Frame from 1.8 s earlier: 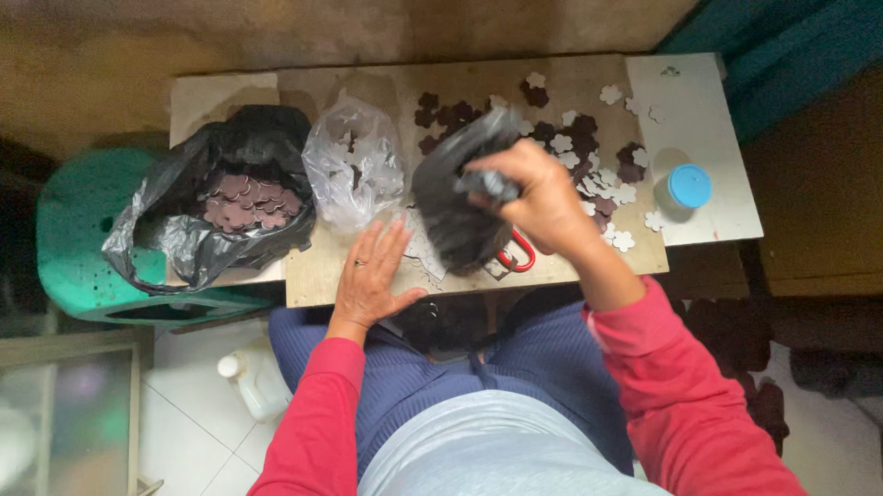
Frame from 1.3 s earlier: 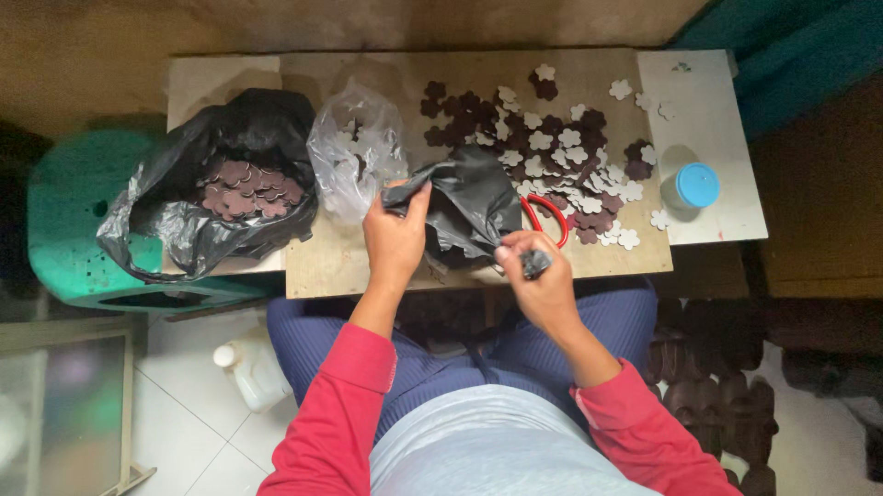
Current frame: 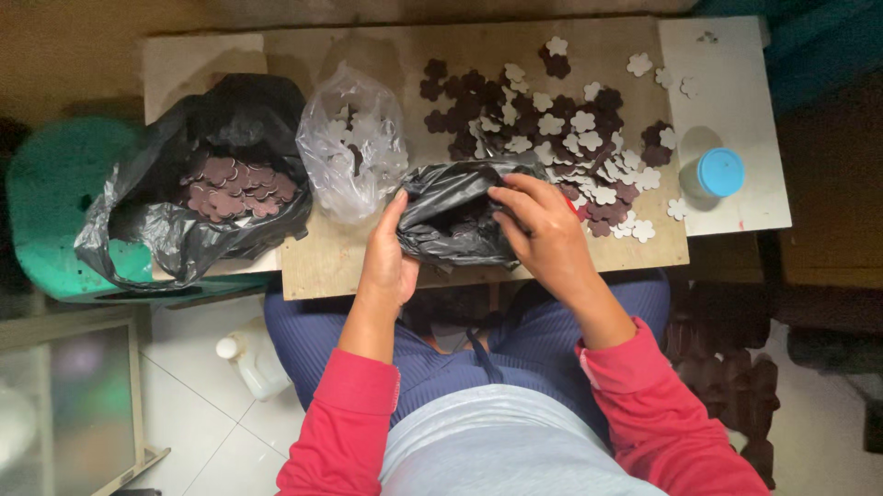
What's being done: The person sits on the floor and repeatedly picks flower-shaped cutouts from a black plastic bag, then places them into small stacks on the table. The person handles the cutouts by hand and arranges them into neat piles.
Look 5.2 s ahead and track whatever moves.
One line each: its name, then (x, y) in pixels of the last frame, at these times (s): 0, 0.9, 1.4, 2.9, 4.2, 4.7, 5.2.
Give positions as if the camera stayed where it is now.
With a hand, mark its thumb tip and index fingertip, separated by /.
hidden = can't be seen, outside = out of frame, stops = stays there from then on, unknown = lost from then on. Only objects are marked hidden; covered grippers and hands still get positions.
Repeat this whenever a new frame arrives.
small black plastic bag: (462, 214) (472, 219) (472, 225) (463, 236) (456, 229) (466, 228) (479, 231)
left hand: (404, 196)/(422, 186) (416, 216)/(404, 205) (412, 214)/(422, 201) (433, 265)/(402, 234) (410, 228)/(419, 220) (427, 219)/(430, 215) (447, 237)/(435, 214)
right hand: (498, 220)/(498, 192) (462, 251)/(469, 212) (473, 251)/(478, 219) (502, 232)/(501, 215) (479, 223)/(480, 210) (489, 225)/(478, 214) (519, 268)/(520, 212)

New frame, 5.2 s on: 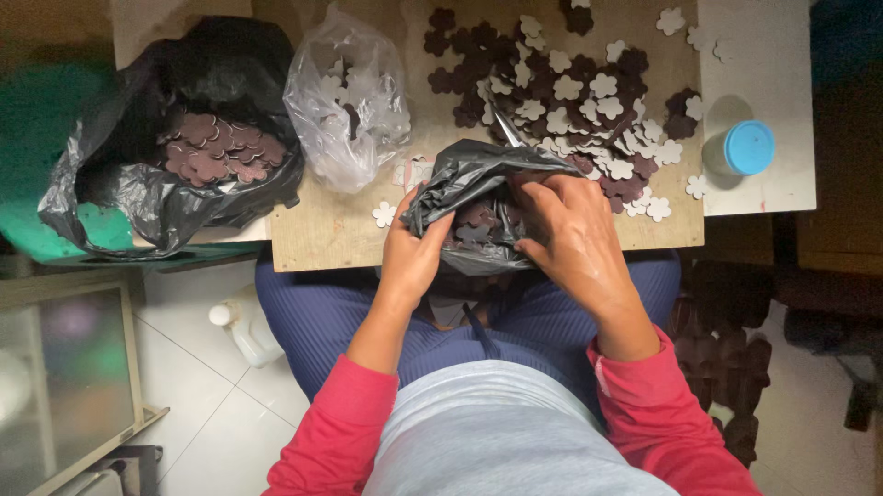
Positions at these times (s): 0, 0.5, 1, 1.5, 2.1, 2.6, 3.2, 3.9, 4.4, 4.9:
small black plastic bag: (483, 204) (466, 209) (481, 189) (549, 206) (543, 215) (557, 209) (563, 210) (562, 210) (514, 195) (477, 180)
brown flower cutout: hidden hidden hidden hidden hidden hidden (586, 197) (580, 197) (555, 203) (524, 198)
left hand: (448, 209)/(436, 184) (414, 198)/(421, 193) (416, 192)/(437, 188) (506, 230)/(456, 165) (474, 172)/(476, 160) (528, 257)/(526, 174) (550, 244)/(535, 166) (540, 231)/(531, 161) (491, 219)/(470, 143) (485, 204)/(466, 158)
right hand: (524, 245)/(528, 185) (525, 203)/(543, 160) (562, 196)/(563, 171) (611, 180)/(598, 158) (609, 189)/(601, 160) (559, 258)/(571, 175) (604, 195)/(588, 172) (585, 201)/(575, 173) (575, 203)/(573, 188) (545, 197)/(541, 183)

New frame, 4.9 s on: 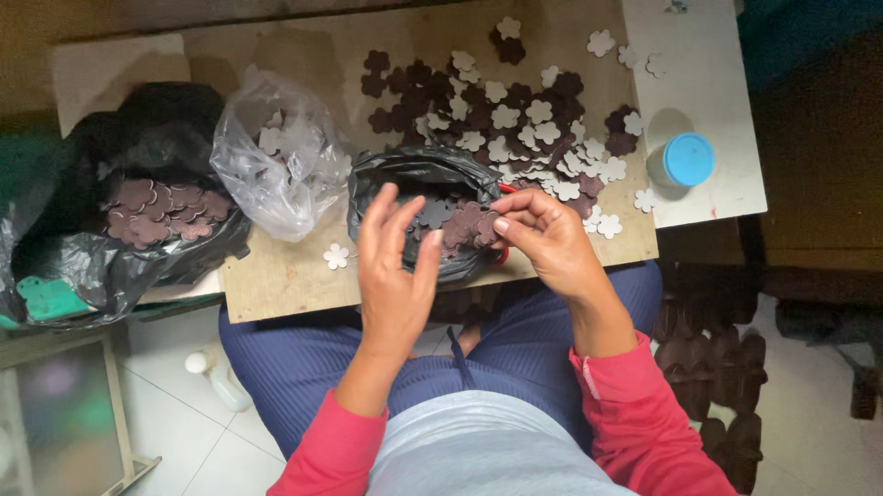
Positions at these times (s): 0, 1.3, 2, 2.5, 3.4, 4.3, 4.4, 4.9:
small black plastic bag: (425, 215) (414, 216) (405, 222) (400, 222) (388, 226) (388, 223) (388, 220) (402, 208)
pile of brown and white flower cutouts: (504, 121) (492, 117) (444, 97) (444, 106) (434, 111) (447, 109) (444, 110) (442, 103)
left hand: (437, 238)/(411, 196) (437, 246)/(415, 202) (444, 266)/(421, 219) (434, 268)/(416, 228) (407, 292)/(404, 249) (415, 286)/(410, 247) (414, 282)/(410, 248) (452, 270)/(442, 236)
right hand: (499, 223)/(494, 209) (514, 188)/(572, 127) (468, 155)/(487, 109) (606, 52)/(646, 25) (444, 67)/(445, 46) (536, 206)/(549, 152) (526, 182)/(538, 134) (493, 230)/(506, 202)

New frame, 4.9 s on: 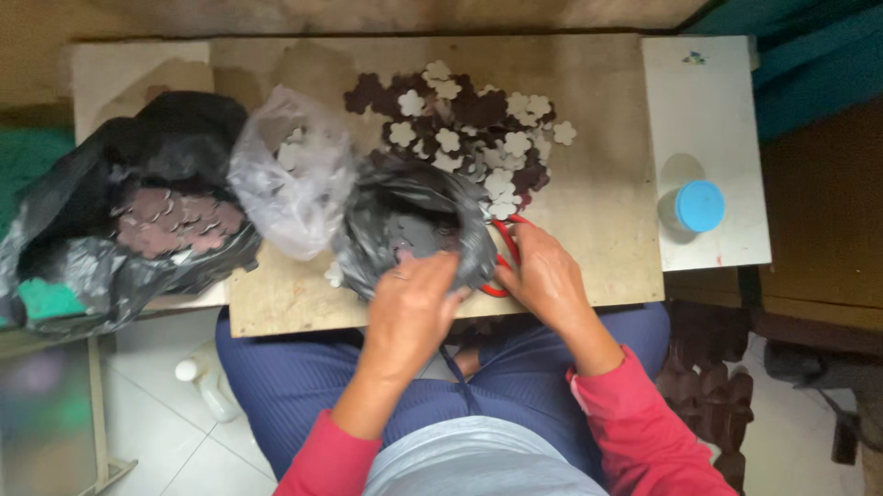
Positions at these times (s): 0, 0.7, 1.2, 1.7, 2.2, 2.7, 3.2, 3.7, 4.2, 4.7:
small black plastic bag: (414, 231) (407, 239) (432, 253) (436, 247) (438, 252) (439, 257) (422, 246) (425, 251) (412, 257) (412, 257)
handful of dark flower cutouts: hidden hidden hidden hidden hidden hidden hidden (469, 220) (585, 238) (540, 272)
left hand: (459, 297)/(452, 263) (425, 278)/(399, 241) (436, 288)/(403, 255) (396, 286)/(384, 240) (416, 294)/(386, 246) (430, 288)/(394, 245) (411, 277)/(364, 237) (423, 279)/(369, 235) (432, 288)/(384, 261) (510, 238)/(534, 218)
right hand: (500, 258)/(515, 231) (435, 271)/(427, 237) (461, 278)/(456, 217) (471, 247)/(461, 218) (441, 295)/(420, 227) (466, 264)/(451, 223) (444, 267)/(406, 222) (478, 237)/(478, 219) (587, 236)/(598, 218) (532, 273)/(529, 247)

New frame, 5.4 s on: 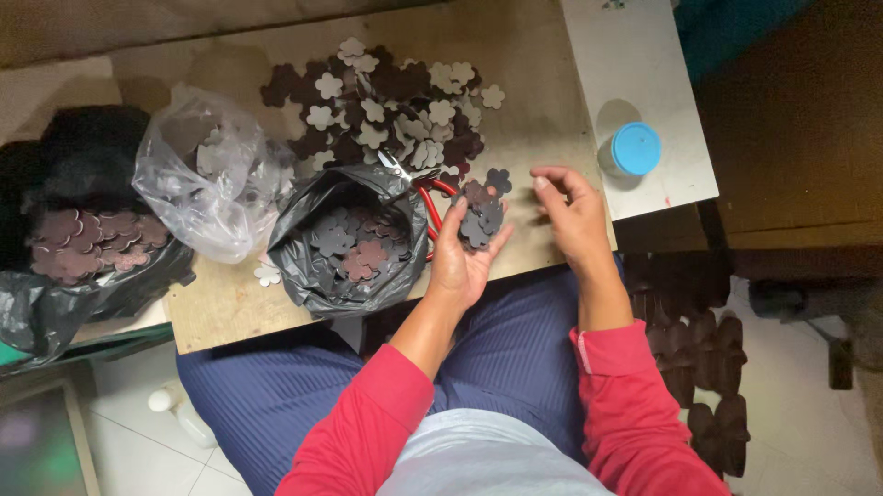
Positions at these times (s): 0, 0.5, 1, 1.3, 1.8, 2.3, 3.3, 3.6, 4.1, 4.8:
handful of dark flower cutouts: (479, 216) (458, 232) (463, 241) (460, 245) (437, 244) (430, 249) (447, 254) (456, 256) (448, 256) (446, 265)
brown flower cutout: (498, 180) (498, 180) (508, 189) (487, 250) (488, 258) (506, 263) (544, 221) (545, 222) (545, 222) hidden
brown flower cutout: hidden hidden hidden hidden hidden (475, 262) (544, 220) (545, 221) (545, 221) hidden
brown flower cutout: hidden hidden hidden hidden hidden hidden hidden hidden (494, 257) (546, 221)
left hand: (459, 196)/(480, 181) (465, 230)/(464, 213) (462, 242)/(466, 223) (465, 245)/(465, 226) (459, 252)/(443, 223) (464, 254)/(439, 231) (435, 250)/(449, 234) (446, 251)/(457, 236) (473, 257)/(467, 244) (449, 257)/(461, 247)
right hand: (537, 177)/(532, 167) (498, 237)/(499, 228) (493, 194)/(506, 176) (495, 269)/(498, 258) (494, 274)/(511, 243) (517, 266)/(519, 252) (545, 221)/(564, 191) (467, 270)/(485, 239) (503, 263)/(508, 237) (555, 226)/(565, 209)

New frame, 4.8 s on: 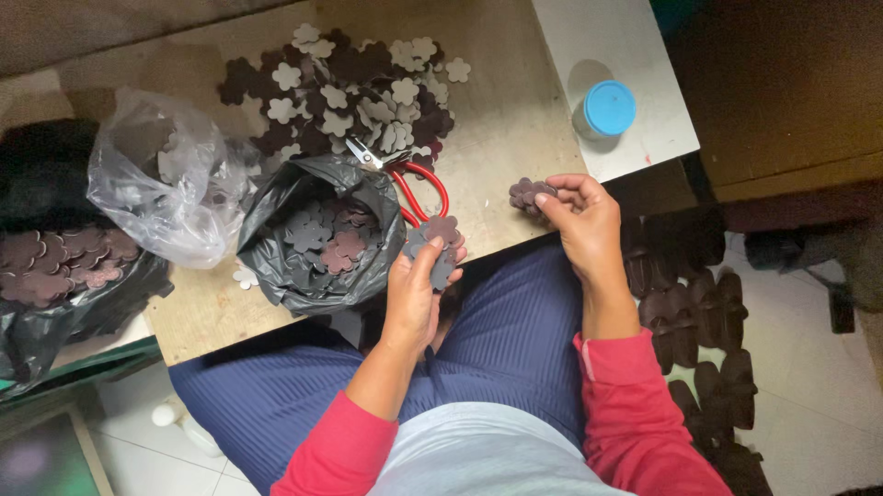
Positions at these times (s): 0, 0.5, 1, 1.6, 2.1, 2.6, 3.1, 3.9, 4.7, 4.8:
handful of dark flower cutouts: (433, 249) (459, 252) (453, 245) (458, 247) (450, 245) (438, 248) (442, 247) (438, 244) (430, 252) (432, 253)
brown flower cutout: hidden hidden hidden hidden (476, 260) (564, 201) (524, 192) stops
brown flower cutout: hidden hidden hidden hidden hidden hidden hidden (491, 240) (540, 192) (545, 191)
left hand: (434, 241)/(446, 229) (456, 245)/(473, 235) (440, 238)/(463, 222) (447, 241)/(467, 221) (435, 238)/(456, 224) (432, 241)/(449, 231) (452, 242)/(453, 229) (461, 251)/(453, 232) (430, 243)/(444, 234) (430, 243)/(446, 236)
right hand: (539, 198)/(548, 179) (478, 245)/(477, 212) (455, 291)/(465, 254) (470, 275)/(478, 236) (485, 259)/(490, 231) (574, 196)/(577, 183) (496, 232)/(510, 206) (507, 237)/(509, 218) (545, 200)/(546, 186) (544, 195)/(547, 178)

